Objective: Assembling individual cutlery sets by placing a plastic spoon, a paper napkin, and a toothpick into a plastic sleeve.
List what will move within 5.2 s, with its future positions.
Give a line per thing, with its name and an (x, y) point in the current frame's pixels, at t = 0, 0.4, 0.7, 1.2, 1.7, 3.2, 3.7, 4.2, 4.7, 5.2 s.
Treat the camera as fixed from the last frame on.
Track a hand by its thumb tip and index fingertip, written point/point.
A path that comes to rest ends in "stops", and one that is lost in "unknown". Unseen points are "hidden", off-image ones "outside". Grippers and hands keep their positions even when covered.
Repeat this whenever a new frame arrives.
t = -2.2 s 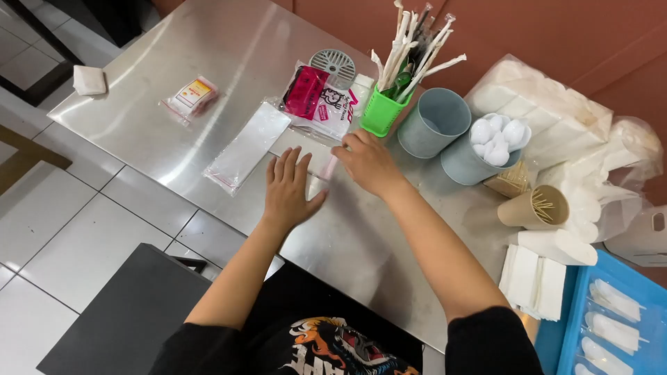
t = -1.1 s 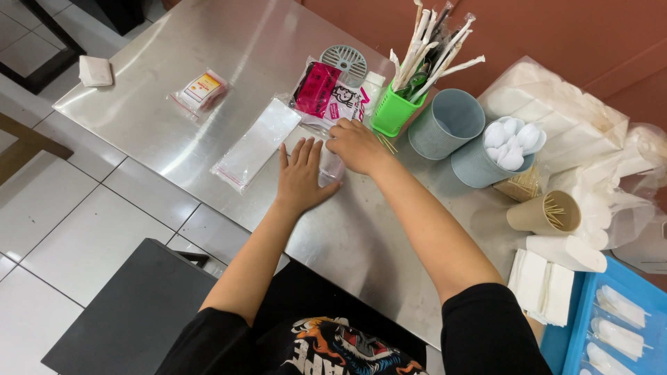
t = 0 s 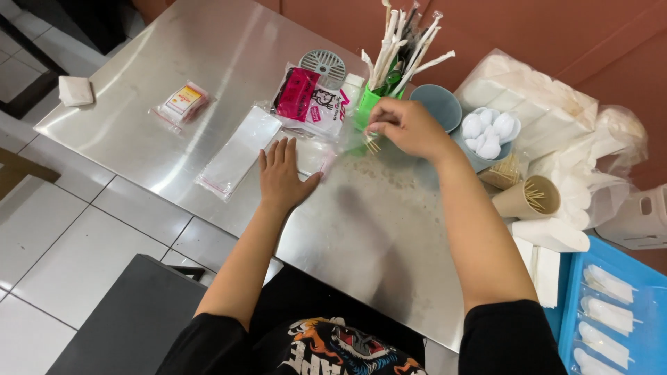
clear plastic sleeve: (349, 143) (419, 151) (454, 163) (465, 200) (482, 197) (448, 232) stops
left hand: (322, 174)/(295, 141) (402, 188)/(390, 118) (426, 198)/(433, 168) (429, 207)/(437, 187) (425, 200)/(429, 174) (404, 268)/(422, 222) (404, 270)/(423, 222) stops
right hand: (370, 130)/(368, 125) (439, 151)/(436, 145) (491, 165)/(486, 156) (489, 188)/(491, 173) (512, 203)/(511, 212) (417, 278)/(434, 237) (419, 279)/(435, 238) (421, 280)/(435, 239) (440, 253)/(457, 223) (503, 162)/(503, 161)

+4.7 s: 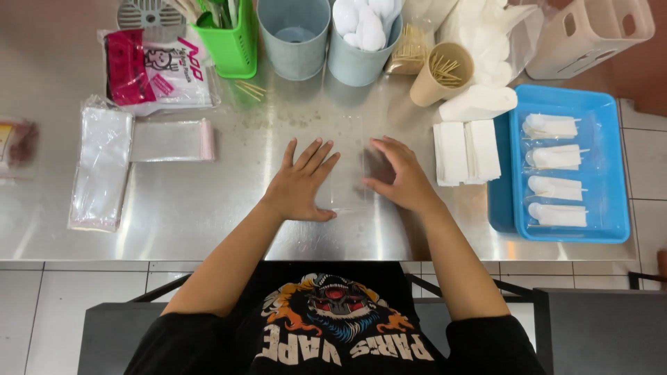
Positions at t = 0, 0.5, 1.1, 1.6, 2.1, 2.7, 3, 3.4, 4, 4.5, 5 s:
right hand: (363, 182)/(370, 141) (397, 46)/(397, 45) (382, 35)/(386, 34) (383, 32)/(387, 26) (388, 26)/(388, 21) (385, 28)/(387, 22) (391, 26)/(392, 24) (383, 27)/(383, 24) (387, 61)/(388, 50) (396, 38)/(400, 31) (391, 9)/outside

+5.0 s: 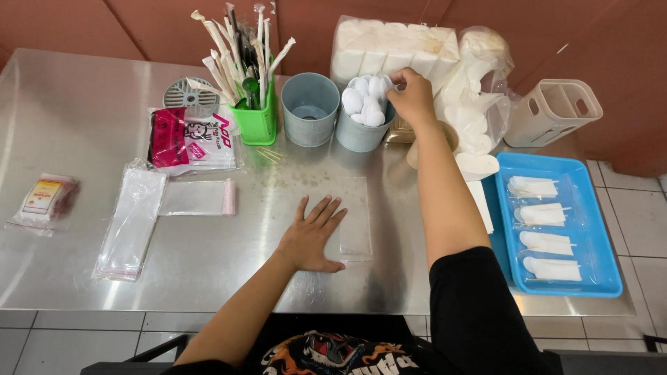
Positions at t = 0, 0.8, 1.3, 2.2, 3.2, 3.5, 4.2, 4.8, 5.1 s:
white plastic spoon: hidden hidden (390, 59) (368, 205) (409, 204) (379, 215) (373, 285) (359, 261) (362, 272)
right hand: (389, 91)/(392, 78) (357, 107)/(350, 88) (403, 42)/outside (369, 201)/(377, 188) (401, 210)/(413, 213) (384, 224)/(384, 218) (373, 287)/(371, 284) (362, 269)/(358, 262) (369, 290)/(365, 277)

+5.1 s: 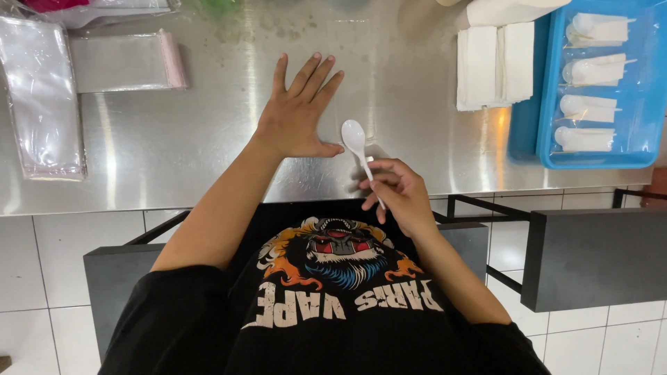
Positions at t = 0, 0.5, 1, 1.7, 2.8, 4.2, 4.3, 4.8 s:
clear plastic sleeve: (354, 81) (354, 81) (354, 81) (354, 93) (421, 36) (386, 48) (377, 53) (383, 44)
white plastic spoon: (364, 161) (377, 175) (364, 155) (368, 137) (433, 3) (395, 19) (393, 24) (392, 41)
left hand: (341, 152)/(341, 72) (342, 151)/(341, 72) (341, 151)/(340, 72) (339, 116)/(351, 98) (389, 58)/(408, 32) (356, 100)/(354, 117) (354, 96)/(380, 90) (362, 108)/(388, 90)
right hand: (371, 183)/(367, 168) (385, 190)/(373, 179) (369, 174)/(359, 163) (380, 160)/(381, 161) outside outside outside outside

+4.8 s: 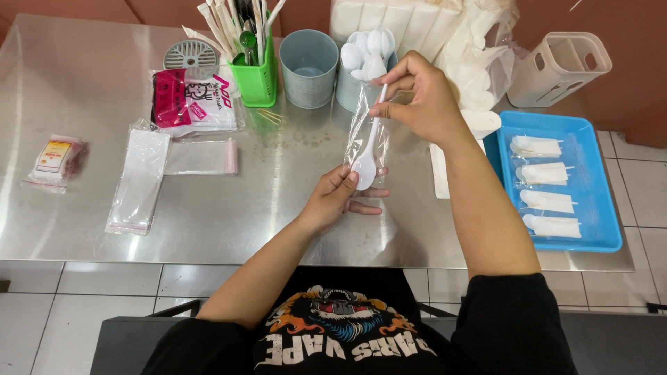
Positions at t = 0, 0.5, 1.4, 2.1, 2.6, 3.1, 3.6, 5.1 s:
clear plastic sleeve: (368, 138) (370, 136) (357, 146) (349, 200) stops
white plastic spoon: (373, 136) (372, 144) (354, 156) (348, 205) stops
left hand: (356, 174)/(375, 168) (355, 171)/(373, 155) (342, 163)/(359, 154) (333, 204)/(328, 179) (330, 203)/(328, 188) (315, 216)/(301, 180) stops
right hand: (368, 111)/(391, 87) (369, 111)/(389, 95) (368, 152)/(378, 132) (364, 201)/(361, 200) (363, 205)/(368, 202) (368, 218)/(375, 192) (472, 177)/(475, 177) (449, 166)/(456, 166)

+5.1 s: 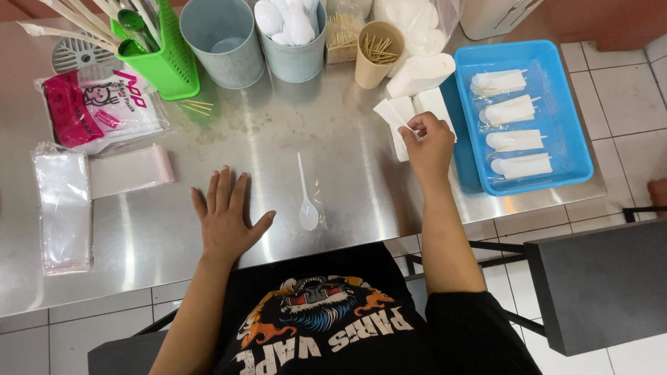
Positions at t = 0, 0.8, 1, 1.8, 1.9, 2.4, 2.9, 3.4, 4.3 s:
clear plastic sleeve: (304, 187) (304, 187) (304, 187) (306, 184) (312, 184) (325, 187) (316, 201) (314, 204) (301, 168)
white plastic spoon: (305, 193) (305, 193) (305, 193) (308, 190) (311, 190) (320, 191) (312, 211) (312, 211) (300, 171)
folded white paper napkin: (397, 120) (309, 193) (311, 192) (377, 158) (380, 159) (344, 232) (360, 154) (367, 169) (361, 160)
left hand: (275, 211)/(245, 175) (298, 188)/(299, 180) (294, 187)/(296, 181) (316, 220)/(281, 188) (316, 220)/(290, 194) (313, 218)/(308, 210) (296, 237)/(297, 221) (292, 238)/(293, 222) (253, 182)/(255, 175)
right hand: (403, 128)/(410, 127) (310, 194)/(307, 185) (308, 196)/(305, 180) (375, 156)/(376, 157) (380, 155)/(379, 156) (342, 230)/(339, 229) (360, 151)/(361, 157) (376, 160)/(361, 164) (369, 164)/(364, 154)

